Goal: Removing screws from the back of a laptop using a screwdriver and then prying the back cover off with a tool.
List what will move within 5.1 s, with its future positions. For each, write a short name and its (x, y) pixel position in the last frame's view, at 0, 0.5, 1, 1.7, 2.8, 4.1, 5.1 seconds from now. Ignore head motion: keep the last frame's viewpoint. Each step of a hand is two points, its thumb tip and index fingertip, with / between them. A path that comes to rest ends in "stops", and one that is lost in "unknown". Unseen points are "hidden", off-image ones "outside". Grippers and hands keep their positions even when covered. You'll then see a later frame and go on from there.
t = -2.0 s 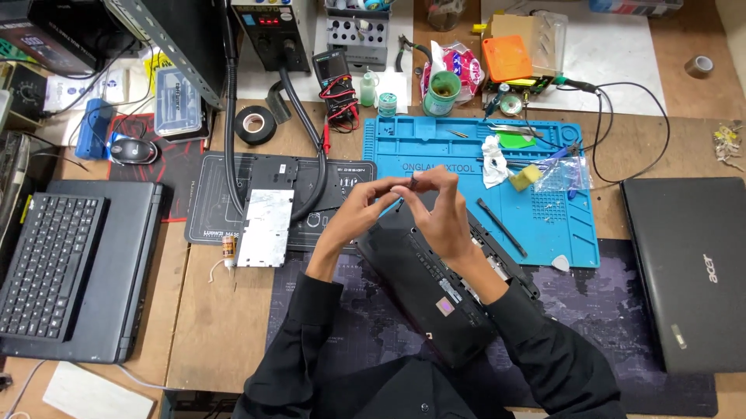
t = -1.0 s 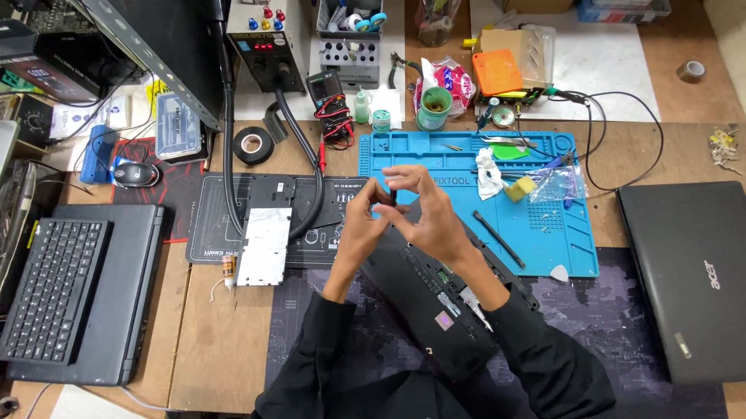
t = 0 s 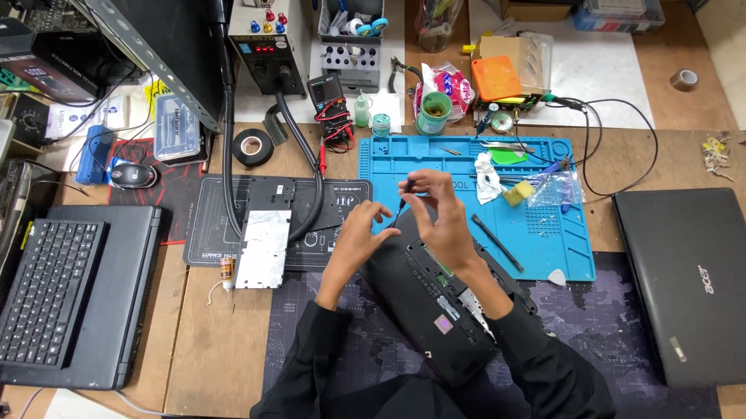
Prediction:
black laptop with red trim and exposed underside: (444, 293) (444, 293) (444, 293) (444, 293) (444, 293) (439, 275) (422, 220)
black and blue precision screwdriver: (402, 203) (437, 184) (443, 192) (392, 156) (470, 183) (506, 192) (506, 192)
left hand: (399, 234)/(389, 220) (401, 221)/(401, 220) (401, 211)/(406, 215) (369, 204)/(376, 197) (370, 207)/(379, 202) (401, 204)/(388, 209) (354, 211)/(348, 189)
right hand: (406, 197)/(410, 175) (448, 177)/(471, 154) (427, 197)/(425, 177) (396, 164)/(400, 162) (470, 192)/(466, 170) (495, 275)/(506, 259) (480, 209)/(505, 201)

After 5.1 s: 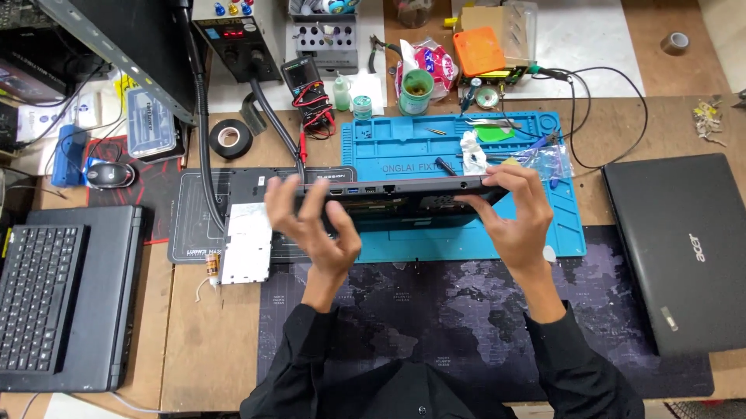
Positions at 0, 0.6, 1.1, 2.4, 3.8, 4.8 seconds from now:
black laptop with red trim and exposed underside: (402, 205) (391, 201) (391, 212) (393, 234) stops
long black pry tool: hidden hidden (492, 227) (573, 200) (544, 222) (534, 220)
left hand: (331, 200)/(322, 178) (440, 188)/(439, 165) (443, 208)/(439, 189) (437, 232)/(441, 219) (445, 239)/(444, 220) (446, 236)/(444, 218)
right hand: (461, 191)/(486, 181) (465, 192)/(493, 161) (496, 234)/(495, 224) (565, 214)/(566, 173) (505, 214)/(504, 215) (499, 212)/(496, 218)

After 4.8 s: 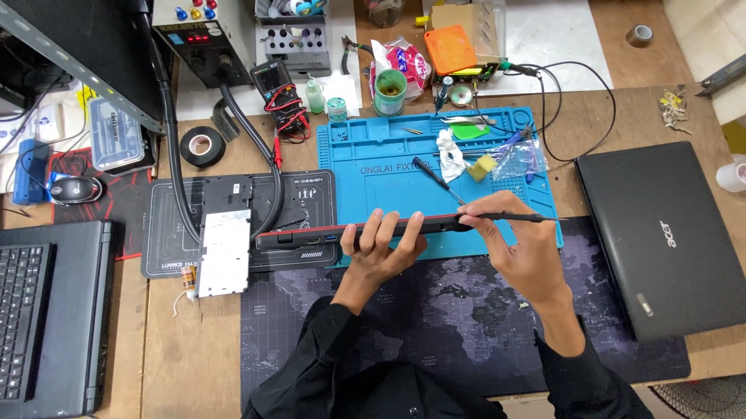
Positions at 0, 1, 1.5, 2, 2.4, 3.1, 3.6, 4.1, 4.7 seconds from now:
black laptop with red trim and exposed underside: (371, 232) (366, 223) (370, 220) (371, 215) (370, 211) stops
long black pry tool: (504, 216) (507, 181) (567, 188) (553, 192) (533, 194) (493, 210) (505, 204) (542, 188) (551, 186)
left hand: (424, 235)/(419, 217) (425, 221)/(418, 206) (427, 220)/(418, 203) (425, 214)/(416, 196) (424, 208)/(414, 189) (426, 202)/(414, 182) (427, 212)/(417, 192) (425, 204)/(416, 185) (423, 206)/(417, 186)
right hand: (470, 210)/(467, 216) (464, 193)/(464, 194) (519, 189)/(516, 191) (516, 191)/(514, 192) (501, 194)/(501, 196) (463, 212)/(464, 214) (468, 206)/(465, 207) (496, 188)/(493, 191) (508, 185)/(506, 187)

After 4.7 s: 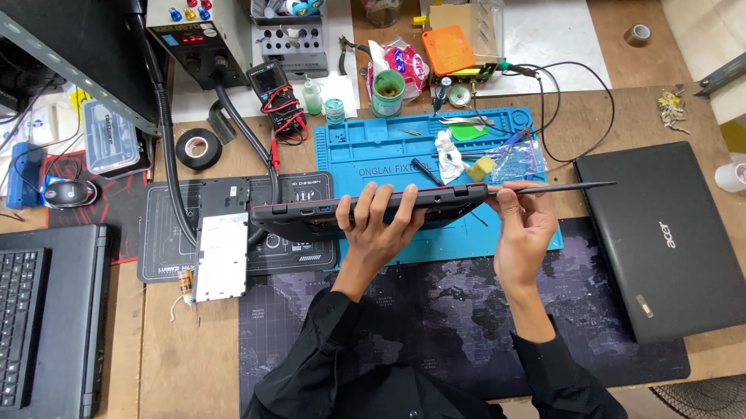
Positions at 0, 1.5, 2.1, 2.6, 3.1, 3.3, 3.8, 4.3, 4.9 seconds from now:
long black pry tool: (551, 189) (557, 184) (539, 175) (487, 184) (441, 173) (419, 161) (443, 153) (411, 146) (400, 150)
left hand: (422, 208)/(416, 189) (422, 212)/(415, 191) (424, 220)/(410, 201) (405, 215)/(407, 197) (353, 206)/(351, 185) (343, 205)/(338, 184) stops
right hand: (507, 188)/(506, 189) (514, 188)/(510, 187) (484, 182)/(485, 183) (443, 188)/(442, 192) (397, 184)/(396, 185) (379, 180)/(378, 179) (403, 172)/(402, 173) (376, 168)/(374, 169) (363, 173)/(362, 173)

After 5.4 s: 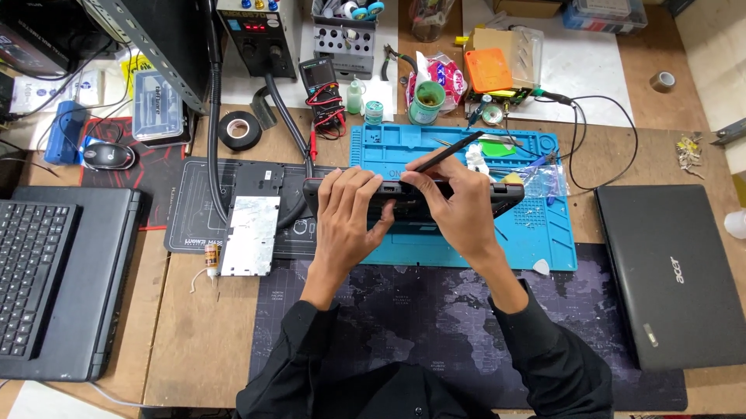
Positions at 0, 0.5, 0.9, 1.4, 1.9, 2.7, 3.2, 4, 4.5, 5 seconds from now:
black laptop with red trim and exposed underside: (411, 203) (412, 203) (411, 204) (412, 205) (410, 204) (406, 205) (408, 202) (430, 186) (438, 193) (437, 188)
long black pry tool: (445, 154) (440, 156) (425, 166) (437, 166) (523, 162) (592, 184) (568, 203) (588, 175) (597, 208) (583, 218)
left hand: (391, 198)/(380, 176) (391, 198)/(379, 179) (391, 200)/(379, 181) (391, 199)/(385, 181) (399, 199)/(395, 175) (480, 203)/(514, 184) (480, 196)/(520, 182) (445, 156)/(484, 134) (474, 159)/(514, 143) (473, 151)/(505, 129)
right hand: (408, 171)/(407, 170) (404, 171)/(403, 170) (386, 175)/(384, 175) (396, 177)/(397, 180) (474, 170)/(475, 174) (556, 181)/(551, 180) (537, 197)/(533, 198) (522, 174)/(516, 176) (545, 203)/(534, 205) (532, 215)/(525, 218)

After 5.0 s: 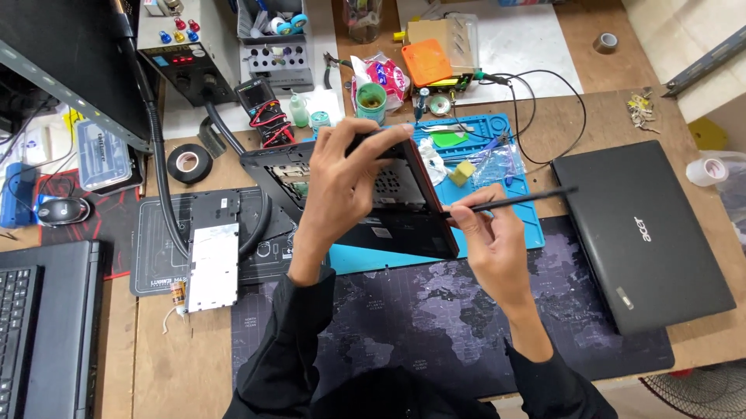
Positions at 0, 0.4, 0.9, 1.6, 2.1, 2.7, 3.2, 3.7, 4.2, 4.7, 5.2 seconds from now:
black laptop with red trim and exposed underside: (356, 197) (343, 190) (327, 179) (332, 217) (342, 227) (340, 239) (346, 235) (353, 237) (353, 238) (333, 234) (300, 235)
long black pry tool: (511, 200) (507, 203) (501, 207) (506, 160) (497, 169) (495, 199) (497, 216) (488, 251) (491, 248) (478, 229) (464, 194)
left hand: (386, 153)/(408, 128) (355, 138)/(370, 107) (320, 120)/(320, 85) (268, 147)/(256, 111) (287, 160)/(291, 130) (329, 170)/(324, 181) (424, 217)/(421, 207) (430, 223)/(430, 215) (411, 208)/(421, 208) (396, 205)/(396, 198) (371, 194)/(368, 192)
right hand: (462, 205)/(459, 208) (460, 207)/(455, 214) (454, 209)/(450, 214) (454, 169)/(448, 175) (452, 176)/(447, 183) (443, 211)/(438, 215) (457, 210)/(448, 215) (455, 238)/(450, 240) (455, 233)/(449, 239) (438, 218)/(431, 220) (422, 188)/(414, 188)

